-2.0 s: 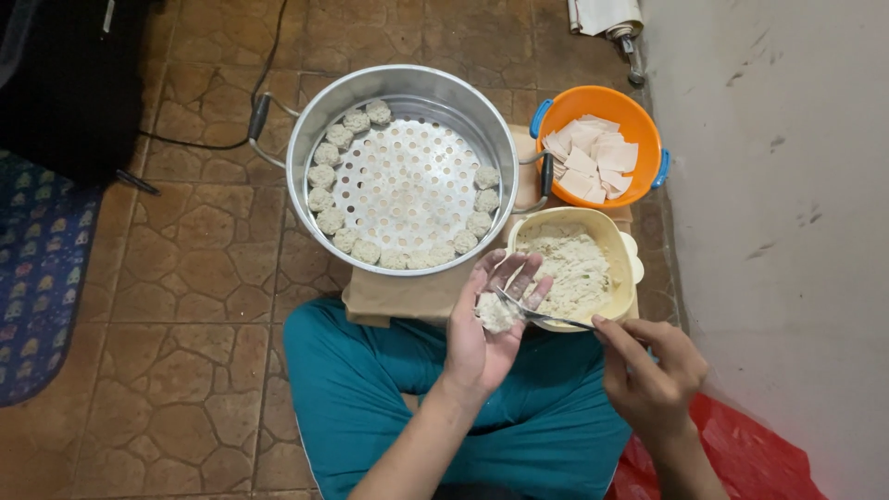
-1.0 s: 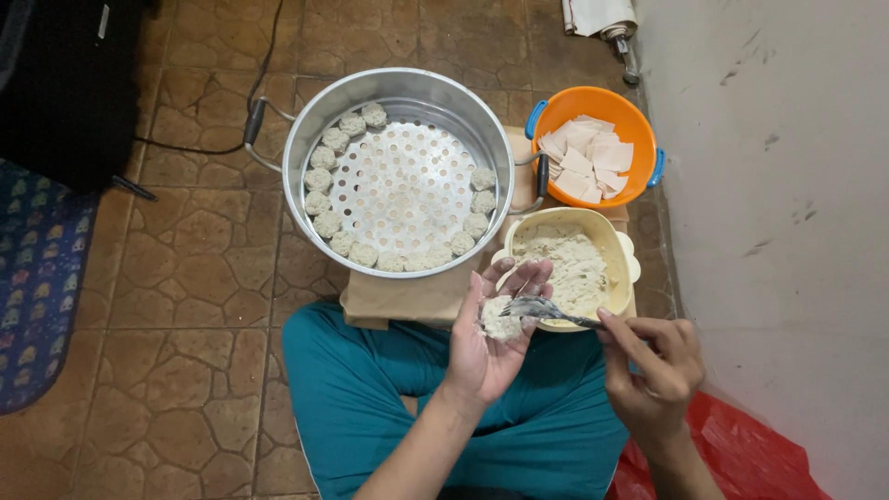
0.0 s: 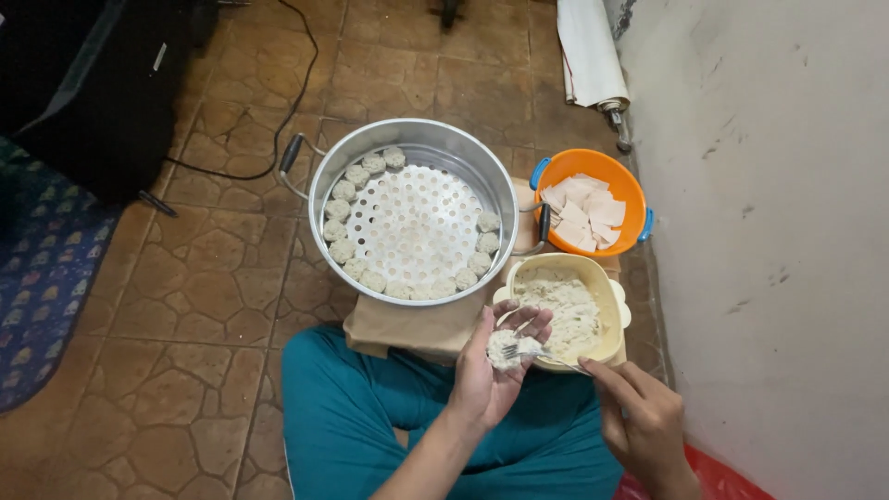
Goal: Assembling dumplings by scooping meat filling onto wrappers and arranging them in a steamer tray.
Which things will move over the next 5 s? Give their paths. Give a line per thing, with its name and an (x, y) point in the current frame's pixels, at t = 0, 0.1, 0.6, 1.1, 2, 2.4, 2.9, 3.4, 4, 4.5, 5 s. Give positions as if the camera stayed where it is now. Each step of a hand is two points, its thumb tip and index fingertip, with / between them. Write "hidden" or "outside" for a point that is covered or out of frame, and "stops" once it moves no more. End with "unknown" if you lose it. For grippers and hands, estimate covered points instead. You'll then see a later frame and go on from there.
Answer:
metal fork: (550, 357) (552, 360) (541, 372) (558, 374) (554, 365) (558, 363) (557, 367) (565, 364) (577, 353) (558, 354) (562, 362)
left hand: (486, 309)/(511, 302) (482, 306)/(511, 301) (500, 330)/(530, 298) (496, 334)/(512, 297) (486, 303)/(515, 302) (477, 302)/(515, 301) (486, 303)/(515, 296) (493, 305)/(512, 293) (505, 310)/(510, 285) (503, 302)/(527, 292) (497, 313)/(505, 285)
right hand: (602, 387)/(586, 362) (606, 390)/(586, 360) (588, 382)/(575, 360) (600, 387)/(588, 364) (596, 382)/(585, 359) (601, 381)/(594, 358) (601, 382)/(590, 362) (606, 382)/(601, 359) (621, 368)/(613, 345) (607, 364)/(595, 346) (608, 379)/(597, 357)

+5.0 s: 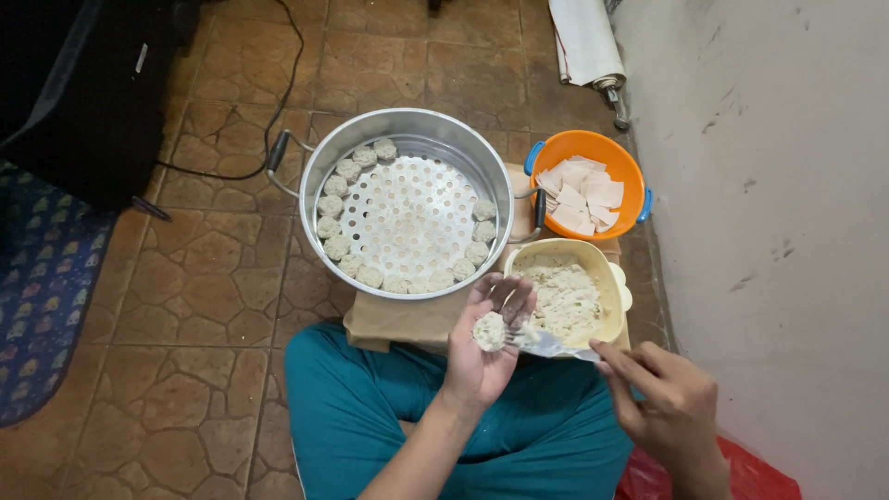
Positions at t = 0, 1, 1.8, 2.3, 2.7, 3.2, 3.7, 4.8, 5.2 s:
metal fork: (560, 349) (565, 342) (604, 308) (595, 318) (631, 329) stops
round filled dumpling: (489, 331) (504, 337) (484, 326) (481, 324) (484, 330) (474, 314) (438, 166) (420, 156) (431, 150)
left hand: (491, 303)/(498, 274) (456, 290)/(524, 279) (454, 282)/(487, 277) (433, 282)/(491, 267) (437, 291)/(494, 272) (417, 279)/(467, 261) (401, 273)/(415, 257) (403, 285)/(426, 265) (404, 287)/(426, 268)
right hand: (607, 363)/(595, 341) (615, 354)/(605, 334) (640, 332)/(640, 315) (611, 332)/(623, 308) (482, 357)/(463, 316) (451, 327)/(433, 287) (413, 173)/(417, 142) (411, 166)/(420, 137) (418, 176)/(421, 139)

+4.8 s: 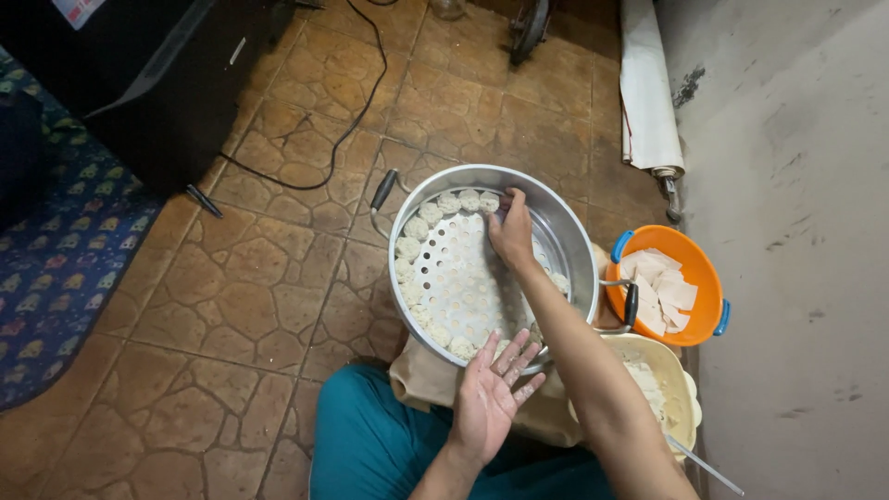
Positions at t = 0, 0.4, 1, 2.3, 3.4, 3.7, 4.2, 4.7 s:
metal fork: (690, 456) (690, 456) (690, 456) (690, 456) (690, 456) (690, 456) (690, 456) (662, 440)
square dumpling wrapper: hidden hidden hidden hidden (660, 420) (643, 436) (596, 439) (569, 423)
left hand: (481, 351)/(499, 329) (480, 352)/(496, 331) (507, 351)/(520, 323) (583, 407)/(609, 405) (603, 370)/(658, 362) (593, 369)/(665, 362) (580, 401)/(615, 379) (562, 385)/(590, 376)
right hand: (490, 216)/(507, 190) (496, 229)/(509, 194) (682, 320)/(685, 301) (701, 329)/(699, 321) (668, 433)/(670, 427) (651, 469)/(658, 458) (633, 482)/(644, 455) (692, 473)/(686, 455)

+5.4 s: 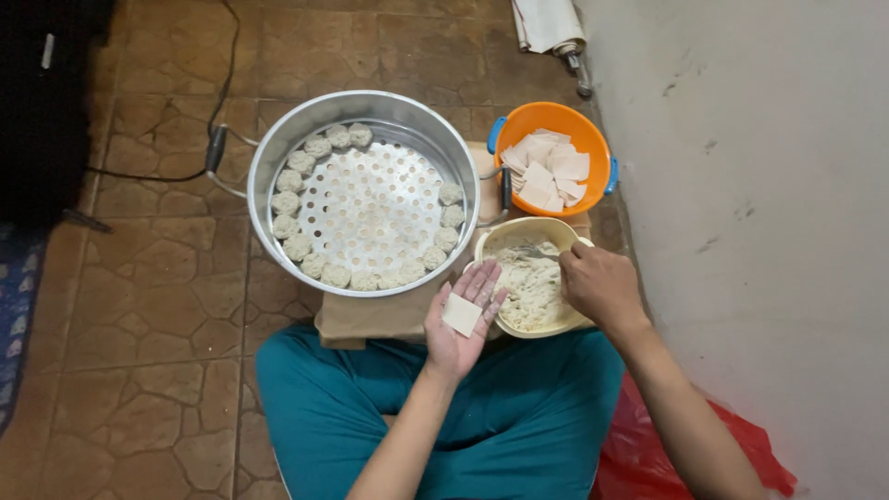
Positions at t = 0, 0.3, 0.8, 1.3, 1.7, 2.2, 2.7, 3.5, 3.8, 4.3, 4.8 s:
metal fork: (550, 256) (538, 262) (558, 270) (563, 275) (579, 276) (537, 333) (554, 329) (544, 334) (552, 335) stops
square dumpling wrapper: (461, 314) (460, 313) (462, 316) (461, 316) (461, 316) (494, 332) (514, 332) (507, 336) (496, 334) (510, 335) (516, 338)
left hand: (445, 283)/(476, 261) (443, 283)/(475, 259) (439, 285)/(472, 258) (438, 286)/(470, 258) (428, 281)/(472, 260) (457, 281)/(520, 279) (479, 309)/(513, 307) (483, 313)/(514, 316) (474, 312)/(499, 308) (491, 322)/(518, 322) (498, 322)/(522, 321)
right hand: (566, 263)/(571, 267) (553, 265)/(558, 270) (570, 272)/(573, 274) (574, 278)/(571, 278) (590, 281)/(582, 279) (560, 328)/(550, 321) (577, 325)/(570, 320) (583, 338)/(570, 321) (594, 335)/(582, 325) (590, 334)/(580, 318) (589, 341)/(580, 324)

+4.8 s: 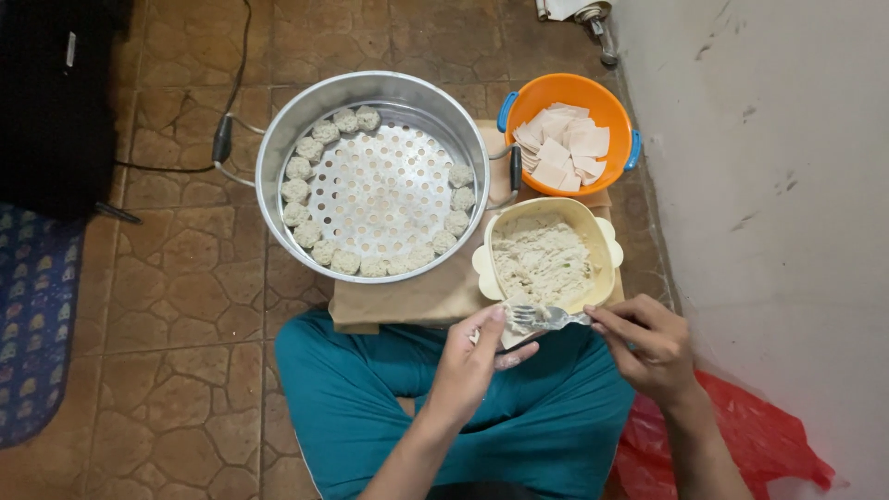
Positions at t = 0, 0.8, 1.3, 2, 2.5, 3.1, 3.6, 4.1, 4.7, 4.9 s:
metal fork: (561, 318) (569, 315) (550, 312) (569, 251) (541, 252) (579, 252) (533, 311) (549, 328) (581, 308) (555, 303)
square dumpling wrapper: (520, 324) (516, 320) (501, 317) (471, 293) (473, 296) (472, 296) (503, 321) (515, 345) (512, 323) (513, 322)
left hand: (500, 308)/(527, 307) (498, 317)/(527, 305) (480, 290)/(511, 270) (429, 268)/(482, 259) (443, 272)/(484, 259) (446, 270)/(482, 256) (465, 279)/(517, 275) (497, 318)/(530, 326) (486, 303)/(517, 295) (489, 304)/(518, 297)
right hand: (597, 326)/(588, 309) (604, 326)/(595, 306) (586, 321)/(573, 304) (589, 249)/(595, 260) (559, 255)/(566, 259) (594, 252)/(592, 257) (567, 312)/(551, 305) (595, 324)/(573, 312) (619, 315)/(610, 296) (602, 317)/(586, 297)

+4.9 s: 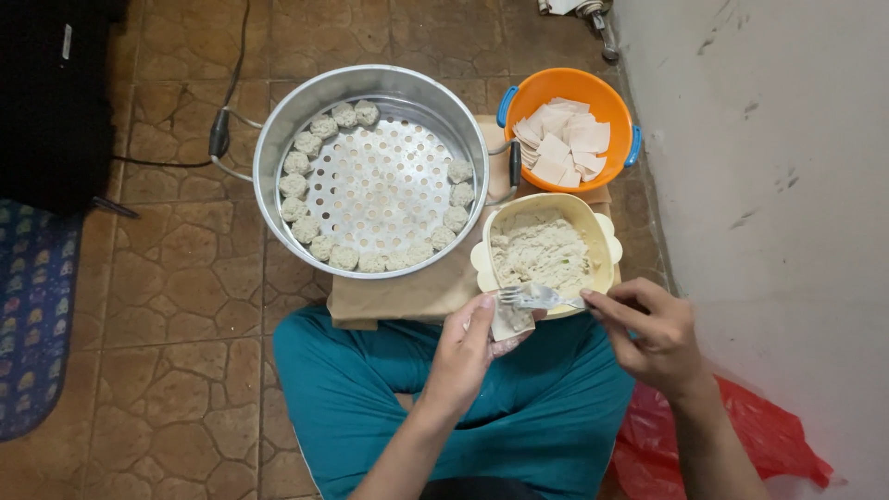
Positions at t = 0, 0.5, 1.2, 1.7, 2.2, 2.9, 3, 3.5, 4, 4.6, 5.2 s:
metal fork: (554, 299) (567, 308) (572, 320) (570, 314) (550, 316) (550, 321) (561, 321) (544, 328) (529, 329) (547, 331) (537, 333)
square dumpling wrapper: (511, 318) (501, 310) (496, 311) (488, 308) (488, 310) (483, 322) (476, 319) (489, 339) (473, 329) (484, 334) (468, 329)
left hand: (488, 299)/(517, 293) (476, 298)/(508, 285) (473, 302)/(500, 278) (464, 305)/(489, 276) (461, 307)/(486, 271) (462, 296)/(489, 286) (450, 294)/(478, 284) (465, 290)/(505, 271) (454, 293)/(480, 276) (475, 289)/(506, 260) (451, 293)/(465, 258)
right hand: (601, 314)/(584, 293) (615, 326)/(604, 301) (619, 331)/(607, 307) (611, 330)/(604, 307) (595, 330)/(582, 309) (605, 321)/(587, 313) (610, 333)/(598, 313) (593, 330)/(574, 315) (590, 345)/(565, 322) (609, 322)/(585, 315) (590, 345)/(572, 325)

